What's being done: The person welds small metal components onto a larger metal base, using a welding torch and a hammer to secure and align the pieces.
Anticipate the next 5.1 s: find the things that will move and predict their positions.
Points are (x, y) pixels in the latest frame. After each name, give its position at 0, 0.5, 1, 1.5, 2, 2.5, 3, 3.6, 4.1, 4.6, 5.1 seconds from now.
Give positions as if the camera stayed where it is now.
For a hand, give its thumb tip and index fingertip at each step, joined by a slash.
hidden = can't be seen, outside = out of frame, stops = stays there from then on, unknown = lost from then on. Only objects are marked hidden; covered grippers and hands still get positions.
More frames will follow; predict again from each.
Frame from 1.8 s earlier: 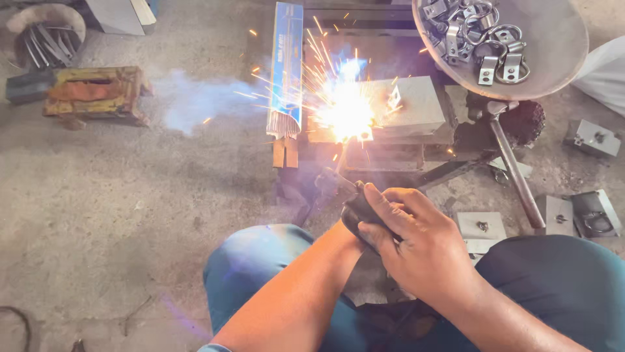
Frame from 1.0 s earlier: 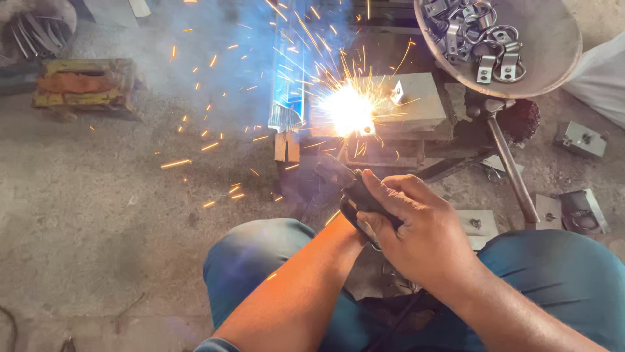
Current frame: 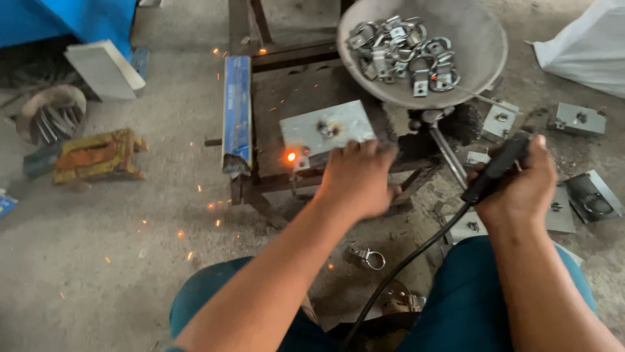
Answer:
black welding electrode holder: (500, 166) (506, 154) (508, 160) (509, 163) (509, 160) (515, 160) (552, 161) (537, 178) (489, 189) (491, 184) (493, 176)
galvanized metal box with welded tabs: (327, 134) (318, 134) (334, 131) (323, 135) (327, 139) (327, 147) stops
grey metal pan of ring latches: (422, 49) (422, 49) (422, 49) (422, 49) (422, 49) (422, 49) (428, 41) (432, 42) outside outside (246, 13)
left hand: (391, 194)/(385, 155) (352, 150)/(373, 108) (325, 182)/(328, 146) (283, 169)/(303, 92) (296, 178)/(294, 97) (406, 130)/(400, 139) (414, 91)/(410, 90) (415, 94)/(424, 93) (319, 34)/(322, 39) (226, 40)/(223, 36) (243, 42)/(249, 49)
right hand: (544, 140)/(514, 146) (541, 132)/(518, 137) (543, 134)/(522, 139) (541, 138)/(520, 143) (545, 133)/(522, 140) (555, 126)/(540, 138) (588, 137)/(565, 144) (575, 159)/(549, 164) (505, 169)/(494, 170) (523, 173)/(515, 170) (516, 149)/(504, 153)

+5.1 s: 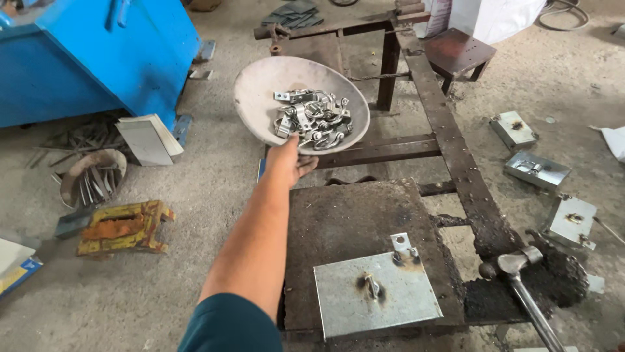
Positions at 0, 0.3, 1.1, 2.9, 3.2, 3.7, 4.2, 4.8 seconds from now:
black welding electrode holder: (605, 340) (612, 344) outside outside outside outside outside outside
left hand: (295, 137)/(300, 140) (243, 154)/(245, 155) (538, 272)/(508, 247) unknown
right hand: outside/(616, 302) outside/(621, 311) outside outside outside outside outside outside

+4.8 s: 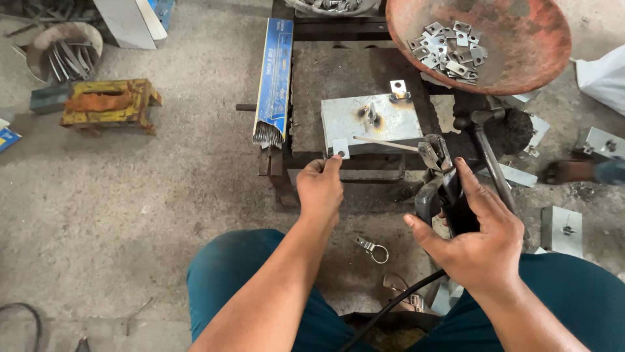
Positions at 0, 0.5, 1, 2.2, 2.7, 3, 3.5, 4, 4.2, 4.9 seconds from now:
black welding electrode holder: (449, 191) (439, 198) (441, 194) (444, 189) (427, 197) (352, 234) (343, 224) (342, 218) (338, 218) (350, 217)
small metal tab with hole: (341, 149) (345, 152) hidden (341, 150) (353, 144) stops
left hand: (336, 155)/(338, 167) (340, 158)/(340, 173) (338, 166)/(335, 165) (338, 157)/(339, 167) (368, 178)/(359, 182) (411, 223)/(411, 201) (352, 231)/(359, 211) (349, 229)/(355, 210) (350, 226)/(355, 209) (401, 221)/(404, 210)
right hand: (413, 220)/(458, 159) (403, 220)/(447, 166) (404, 217)/(449, 159) (408, 212)/(462, 155) (411, 215)/(444, 170) (356, 253)/(360, 215) (345, 242)/(347, 210) (343, 236)/(345, 206) (341, 237)/(344, 207) (355, 224)/(362, 193)

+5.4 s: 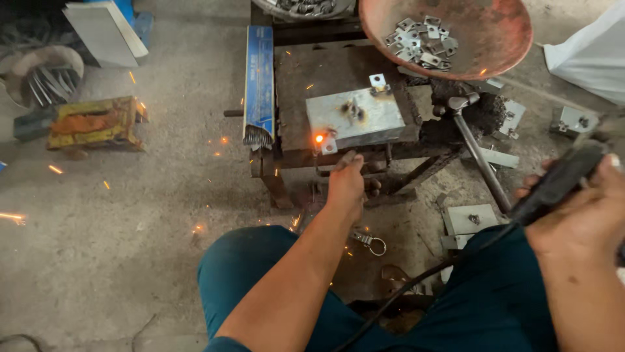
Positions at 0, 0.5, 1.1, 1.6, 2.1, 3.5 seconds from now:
black welding electrode holder: (559, 181) (538, 168) (536, 164) (528, 168) (523, 167) (597, 176)
galvanized metal box with welded tabs: (354, 117) (354, 117) (354, 117) (354, 117) (354, 117) (311, 119)
small metal tab with hole: (329, 146) (329, 146) (329, 146) (329, 146) (329, 146) (334, 62)
left hand: (360, 157)/(364, 153) (331, 150)/(334, 150) (365, 153)/(366, 151) (308, 68)/(297, 79) (280, 64)/(283, 72) (360, 114)/(359, 124)
right hand: (611, 164)/(563, 161) (566, 147)/(542, 150) (564, 145)/(538, 148) (557, 148)/(531, 152) (549, 147)/(525, 152) outside/(599, 162)

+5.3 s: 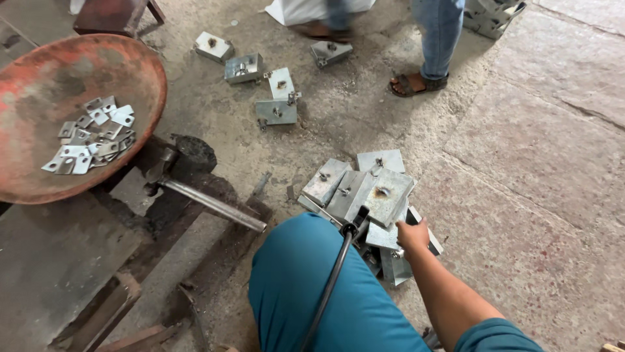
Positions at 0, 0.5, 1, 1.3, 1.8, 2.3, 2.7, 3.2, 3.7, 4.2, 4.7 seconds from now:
galvanized metal box with center loop: (385, 197) (385, 197) (383, 174) (374, 127) (70, 286) (71, 310) (61, 318) stops
small metal tab with hole: hidden hidden hidden hidden hidden hidden hidden hidden hidden (76, 249) outside
right hand: (399, 221)/(425, 216) (409, 170)/(430, 175) (393, 162)/(415, 141) (391, 128)/(414, 97) (113, 244)/(131, 233) (120, 286)/(124, 242) (111, 288)/(105, 249) (99, 187)/(96, 167) (138, 164)/(131, 148) (71, 249)/(80, 247) outside/(83, 316)

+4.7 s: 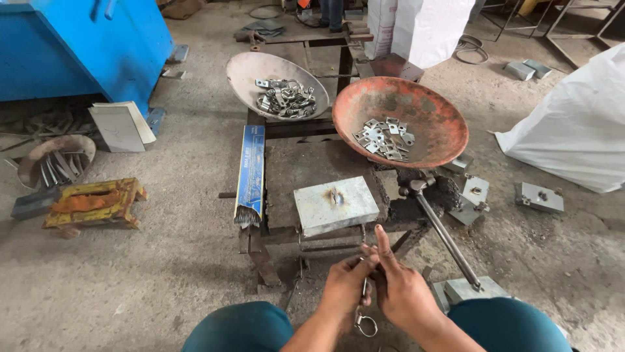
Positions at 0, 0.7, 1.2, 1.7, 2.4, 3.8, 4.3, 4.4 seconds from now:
black welding electrode holder: hidden hidden (604, 252) (425, 246) (386, 262) (385, 264) (399, 251) (396, 252)
small metal tab with hole: (367, 269) (358, 258) (333, 245) (308, 233) (311, 233) hidden (312, 232) (313, 231)
left hand: (373, 258)/(378, 267) (353, 253)/(354, 253) (336, 248)/(333, 236) (303, 236)/(308, 239) (308, 238)/(311, 246) (306, 247)/(305, 245) (308, 237)/(311, 244) (310, 237)/(311, 247)
right hand: (380, 279)/(384, 221) (586, 341)/(595, 342) (616, 238)/(592, 236) (399, 267)/(426, 223) (364, 296)/(390, 236) (364, 297)/(388, 238) (368, 286)/(407, 231) (377, 278)/(409, 229)

